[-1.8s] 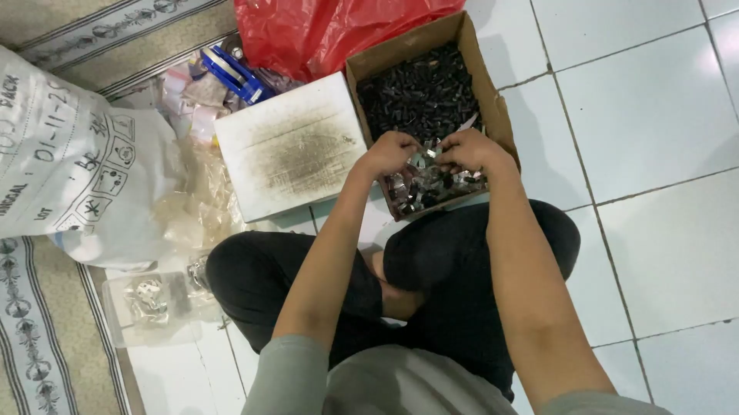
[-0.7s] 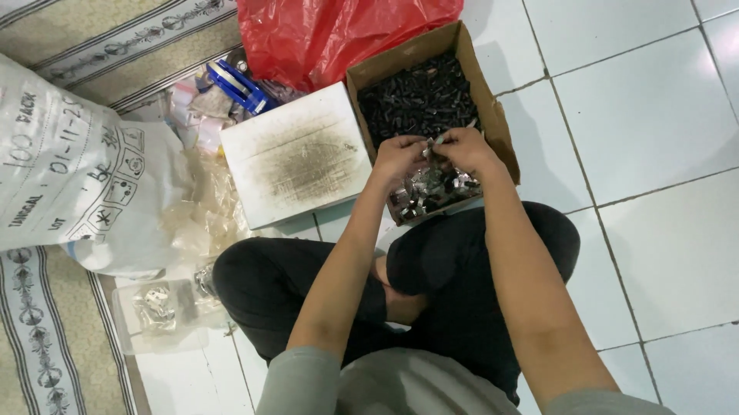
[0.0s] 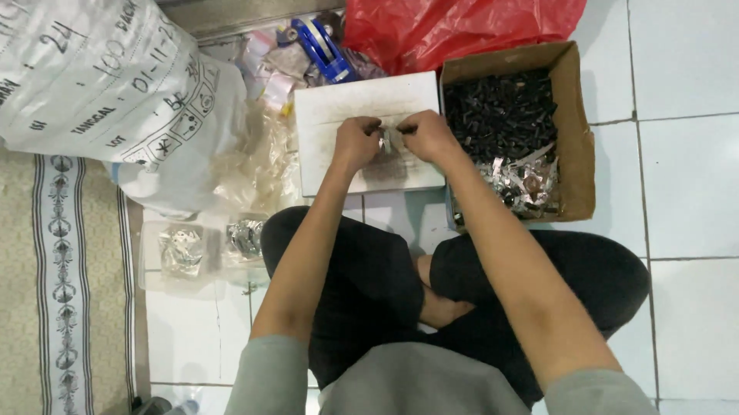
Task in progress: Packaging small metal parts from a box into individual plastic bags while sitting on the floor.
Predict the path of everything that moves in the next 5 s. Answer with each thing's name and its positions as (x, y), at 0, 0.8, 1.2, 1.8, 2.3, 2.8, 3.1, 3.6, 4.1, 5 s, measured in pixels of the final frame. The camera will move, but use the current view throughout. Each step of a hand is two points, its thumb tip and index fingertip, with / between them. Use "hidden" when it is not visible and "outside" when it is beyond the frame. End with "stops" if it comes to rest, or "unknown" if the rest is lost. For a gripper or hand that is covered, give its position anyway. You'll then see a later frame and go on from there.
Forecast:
bunch of small silver metal clips: hidden hidden (497, 160) (503, 163) (500, 160) (506, 156) (485, 155) (484, 159) (514, 169) (510, 159)
left hand: (376, 135)/(378, 121) (477, 145)/(481, 134) (490, 151)/(491, 148) (504, 158)/(501, 153) (503, 154)/(501, 152) (504, 158)/(502, 150) (484, 146)/(493, 138) (488, 153)/(489, 150) (516, 159)/(509, 161) (510, 163)/(510, 150)
right hand: (406, 136)/(401, 126) (472, 181)/(476, 178) (507, 170)/(508, 168) (510, 172)/(511, 166) (516, 166)/(508, 158) (520, 163)/(523, 154) (492, 192)/(491, 174) (519, 174)/(517, 169) (530, 170)/(518, 155) (512, 164)/(518, 158)

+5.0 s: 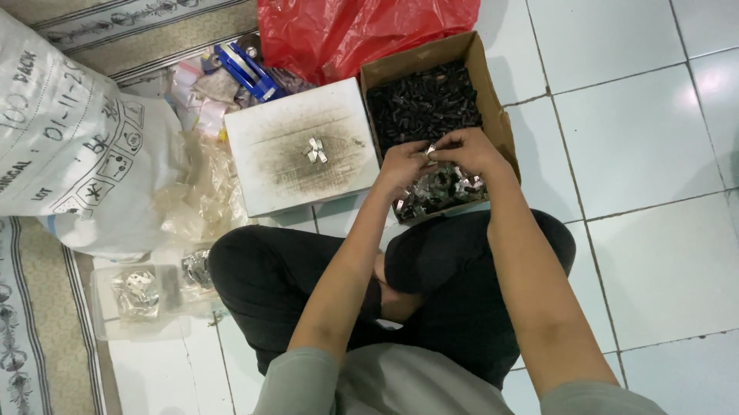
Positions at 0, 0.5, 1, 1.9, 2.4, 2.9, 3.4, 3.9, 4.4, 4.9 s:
bunch of small silver metal clips: (430, 152) (434, 148) (439, 143) (333, 132) (323, 140) (323, 140) hidden hidden hidden hidden
left hand: (428, 156)/(428, 143) (424, 144)/(427, 139) (428, 144)/(433, 138) (424, 171)/(417, 163) (438, 170)/(438, 178) (425, 176)/(424, 177) (416, 177)/(420, 182) (408, 167)/(416, 156) (422, 154)/(423, 152) (421, 163)/(424, 154)
right hand: (432, 157)/(437, 150) (442, 148)/(445, 144) (438, 150)/(445, 140) (336, 142)/(331, 133) (352, 103)/(341, 94) (454, 168)/(457, 155) (451, 163)/(451, 159) (443, 164)/(438, 168) (431, 160)/(430, 156) (435, 169)/(437, 154)

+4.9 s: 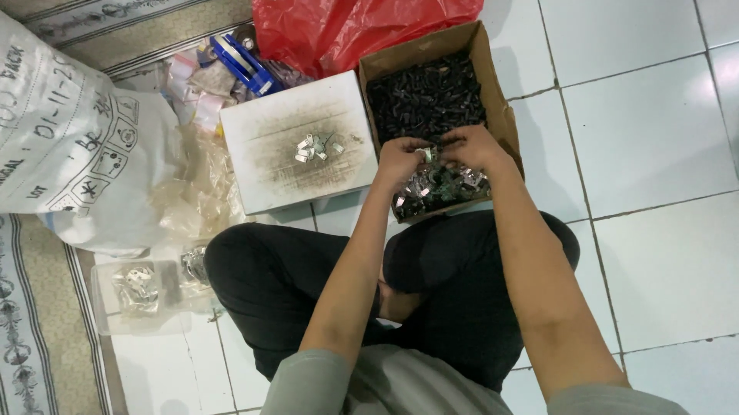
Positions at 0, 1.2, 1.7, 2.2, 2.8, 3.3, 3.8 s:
bunch of small silver metal clips: (427, 153) (384, 150) (372, 160) (421, 150) (431, 151) (415, 151) (307, 150)
left hand: (421, 154)/(425, 145) (378, 133)/(385, 130) (372, 144)/(379, 143) (426, 155)/(422, 148) (425, 151)/(422, 148) (414, 159)/(413, 155) (294, 164)/(296, 149)
right hand: (436, 161)/(439, 145) (426, 172)/(417, 160) (431, 169)/(423, 163) (428, 147)/(432, 136) (444, 142)/(448, 137) (417, 143)/(420, 130) (329, 146)/(317, 136)

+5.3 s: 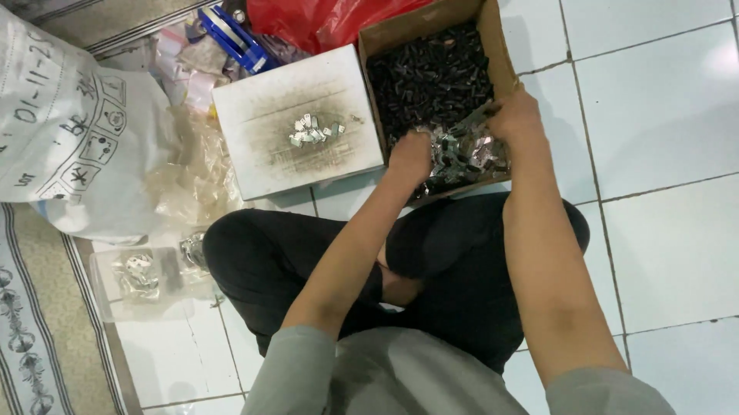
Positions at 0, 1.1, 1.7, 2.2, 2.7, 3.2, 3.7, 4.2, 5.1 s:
bunch of small silver metal clips: hidden (423, 134) (446, 130) (440, 125) (419, 125) (431, 128) (432, 130) (412, 120) (399, 129)
left hand: (421, 152)/(422, 149) (411, 144)/(414, 135) (443, 131)/(440, 128) (438, 122)/(436, 121) (410, 126)/(418, 115) (426, 124)/(426, 121) (428, 129)/(432, 132) (402, 110)/(416, 103) (397, 108)/(399, 113)
right hand: (487, 116)/(513, 89) (451, 133)/(443, 136) (450, 130)/(453, 129) (448, 125)/(446, 122) (442, 126)/(437, 128) (442, 133)/(449, 123) (438, 123)/(442, 117) (444, 133)/(441, 133) (419, 151)/(417, 149)

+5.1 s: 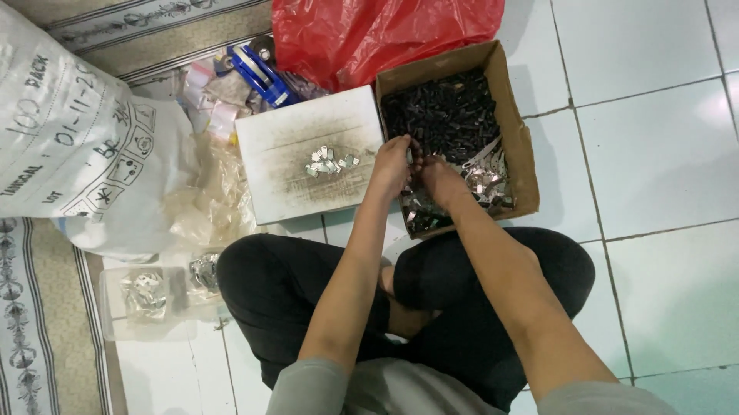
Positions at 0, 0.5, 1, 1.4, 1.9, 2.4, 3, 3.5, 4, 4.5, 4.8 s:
bunch of small silver metal clips: (410, 154) (423, 154) (410, 153) (409, 154) (433, 143) (416, 147) (411, 152) (422, 159) (410, 154) (410, 157) (421, 161)
left hand: (409, 135)/(409, 140) (423, 133)/(435, 140) (404, 134)/(416, 141) (403, 134)/(417, 142) (428, 139)/(430, 136) (410, 126)/(418, 133) (410, 134)/(414, 139) (420, 135)/(431, 139) (404, 135)/(417, 139) (409, 139)/(417, 141) (430, 141)/(430, 143)
right hand: (427, 176)/(425, 174) (447, 134)/(445, 133) (431, 172)/(427, 170) (447, 155)/(443, 154) (458, 143)/(453, 132) (440, 153)/(440, 143) (439, 188)/(439, 189) (428, 157)/(431, 144) (434, 188)/(431, 183) (446, 170)/(441, 164) (451, 151)/(450, 151)

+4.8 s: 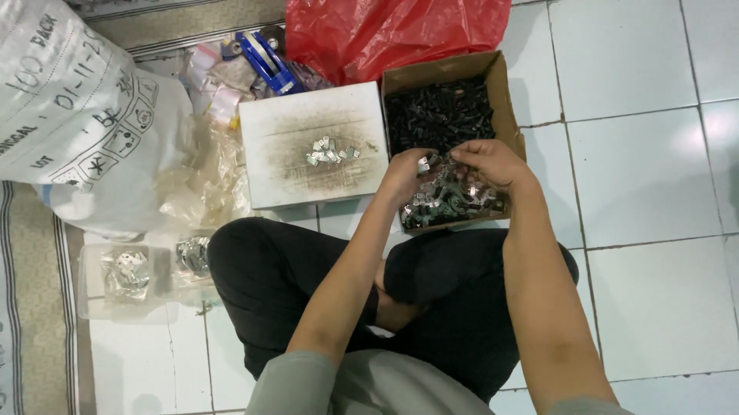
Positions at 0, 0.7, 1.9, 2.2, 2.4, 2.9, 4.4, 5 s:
bunch of small silver metal clips: (424, 165) (435, 159) (435, 166) (448, 160) (452, 158) (447, 166) (323, 143) hidden
left hand: (435, 146)/(434, 148) (441, 159)/(439, 151) (438, 156)/(444, 151) (448, 162)/(449, 150) (449, 161)/(448, 155) (443, 160)/(448, 152) (309, 136)/(304, 127) (419, 189)/(421, 198)
right hand: (454, 157)/(452, 157) (460, 151)/(462, 142) (462, 160)/(460, 153) (460, 158)/(462, 151) (461, 158)/(463, 152) (461, 159)/(465, 147) (472, 153)/(472, 144) (454, 194)/(453, 195)

